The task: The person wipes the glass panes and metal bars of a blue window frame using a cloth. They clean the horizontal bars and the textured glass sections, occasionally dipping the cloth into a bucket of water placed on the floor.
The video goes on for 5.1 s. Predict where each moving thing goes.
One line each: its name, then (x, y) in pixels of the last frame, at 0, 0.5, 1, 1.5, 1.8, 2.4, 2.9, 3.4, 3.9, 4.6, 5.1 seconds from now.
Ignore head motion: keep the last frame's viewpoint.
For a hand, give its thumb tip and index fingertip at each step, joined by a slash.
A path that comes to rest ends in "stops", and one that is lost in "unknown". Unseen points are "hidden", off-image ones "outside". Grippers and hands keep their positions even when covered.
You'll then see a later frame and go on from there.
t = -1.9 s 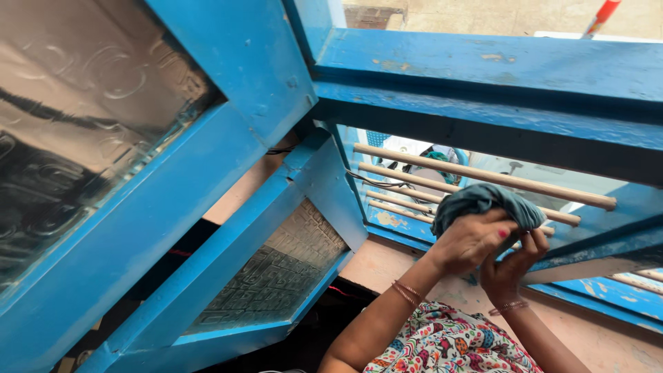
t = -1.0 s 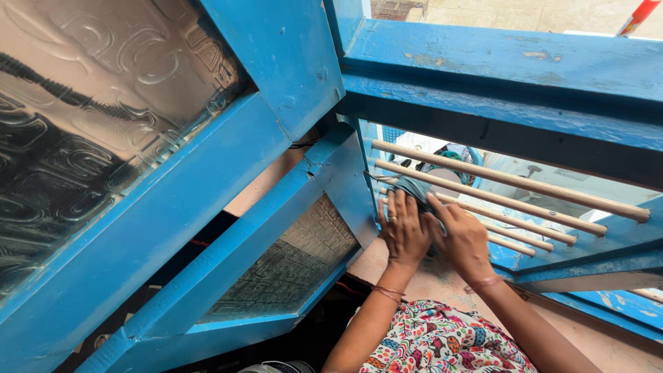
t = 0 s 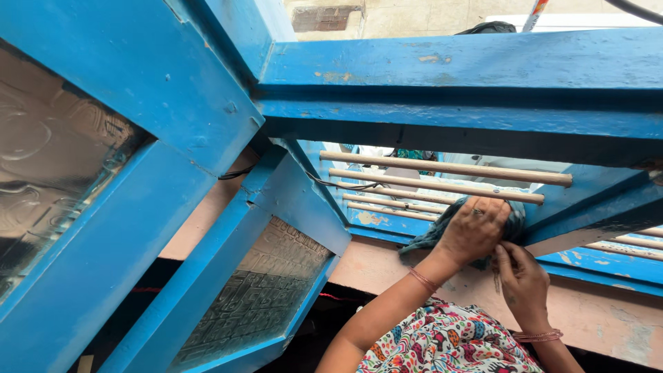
dark teal cleaning cloth: (452, 222) (411, 223) (399, 230) (432, 232) (426, 237) (387, 229) (375, 214) (356, 213) (356, 217) (387, 236) (410, 241)
left hand: (501, 224)/(505, 202) (395, 223)/(392, 213) (391, 225)/(378, 206) (493, 238)/(493, 222) (454, 230)/(455, 224) (364, 222)/(352, 212) (375, 236)/(370, 219) (358, 254)/(360, 245) (372, 244)/(364, 226) (389, 227)/(356, 193) (371, 224)/(358, 194)
right hand: (499, 250)/(499, 244) (438, 242)/(445, 224) (426, 241)/(425, 226) (475, 240)/(475, 229) (458, 239)/(458, 229) (416, 250)/(412, 241) (374, 233)/(374, 214) (345, 220)/(342, 214) (352, 219)/(354, 212) (389, 223)/(389, 214) (436, 241)/(444, 224)

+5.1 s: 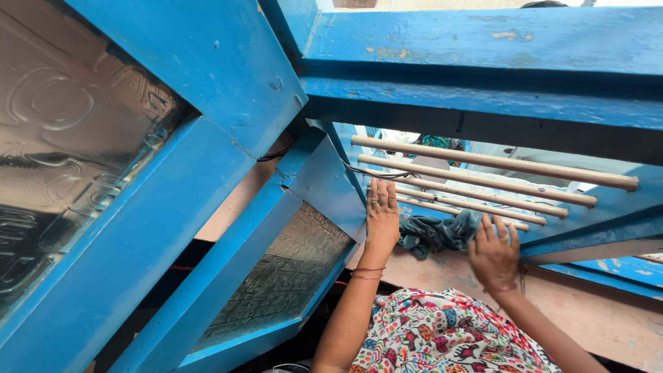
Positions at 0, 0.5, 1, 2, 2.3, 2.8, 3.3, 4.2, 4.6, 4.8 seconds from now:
dark teal cleaning cloth: (437, 233) (415, 235) (451, 253) (432, 250) (422, 241) (423, 251) (437, 255) (468, 259) (415, 236) (429, 248)
left hand: (397, 212)/(387, 181) (399, 208)/(389, 181) (403, 207)/(390, 180) (399, 206)/(389, 179) (393, 206)/(389, 180) (389, 207)/(385, 182) (390, 208)/(387, 183) (389, 204)/(385, 183) stops
right hand: (466, 235)/(476, 219) (440, 221)/(433, 202) (480, 255)/(480, 233) (445, 228)/(454, 222) (409, 226)/(407, 206) (441, 240)/(448, 222) (481, 244)/(486, 225) (473, 260)/(475, 243) (383, 239)/(375, 224) (439, 250)/(429, 235)

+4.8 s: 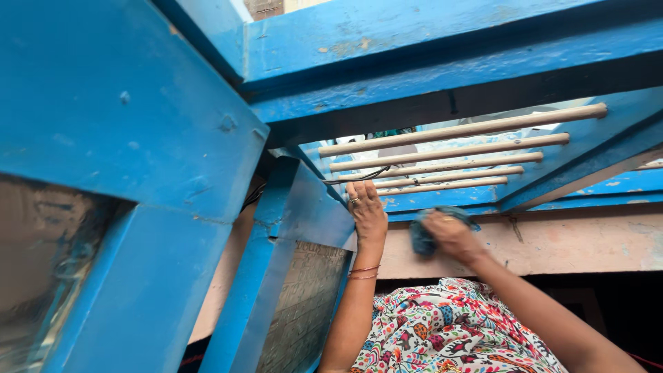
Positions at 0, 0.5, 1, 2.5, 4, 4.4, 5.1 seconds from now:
dark teal cleaning cloth: (429, 230) (486, 238) (512, 244) (637, 198) (607, 215) (612, 226) (622, 221)
left hand: (374, 199)/(367, 179) (380, 196)/(371, 180) (507, 238)/(486, 213) (569, 190)/(576, 161) (573, 196)/(586, 164) (559, 192)/(572, 163) (554, 196)/(572, 165)
right hand: (440, 229)/(426, 218) (526, 228)/(532, 217) (543, 190)/(557, 178) (589, 177)/(590, 168) (555, 212)/(576, 194) (655, 209)/(662, 206) (638, 207)/(640, 206)

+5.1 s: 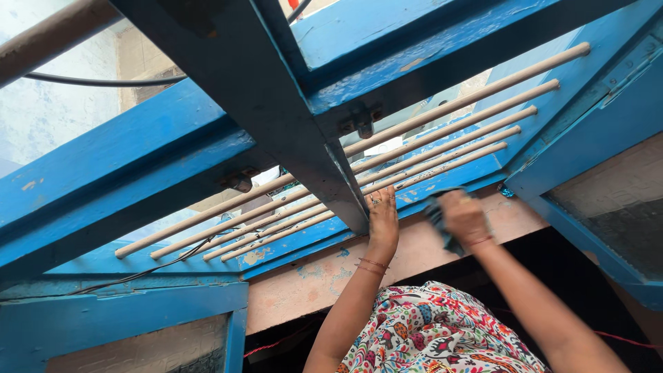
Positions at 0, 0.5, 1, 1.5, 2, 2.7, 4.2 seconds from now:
dark teal cleaning cloth: (440, 218) (449, 219) (453, 206) (430, 204) (438, 208) (453, 206) (464, 191)
left hand: (390, 211)/(389, 184) (396, 213)/(393, 184) (396, 218)/(387, 189) (397, 250)/(389, 236) (394, 224)/(391, 192) (379, 215)/(381, 182) (393, 182)/(398, 157)
right hand: (445, 203)/(448, 201) (417, 221)/(416, 213) (476, 161)/(485, 154) (387, 206)/(383, 188) (422, 188)/(417, 178) (476, 164)/(489, 155) (492, 152)/(488, 138)

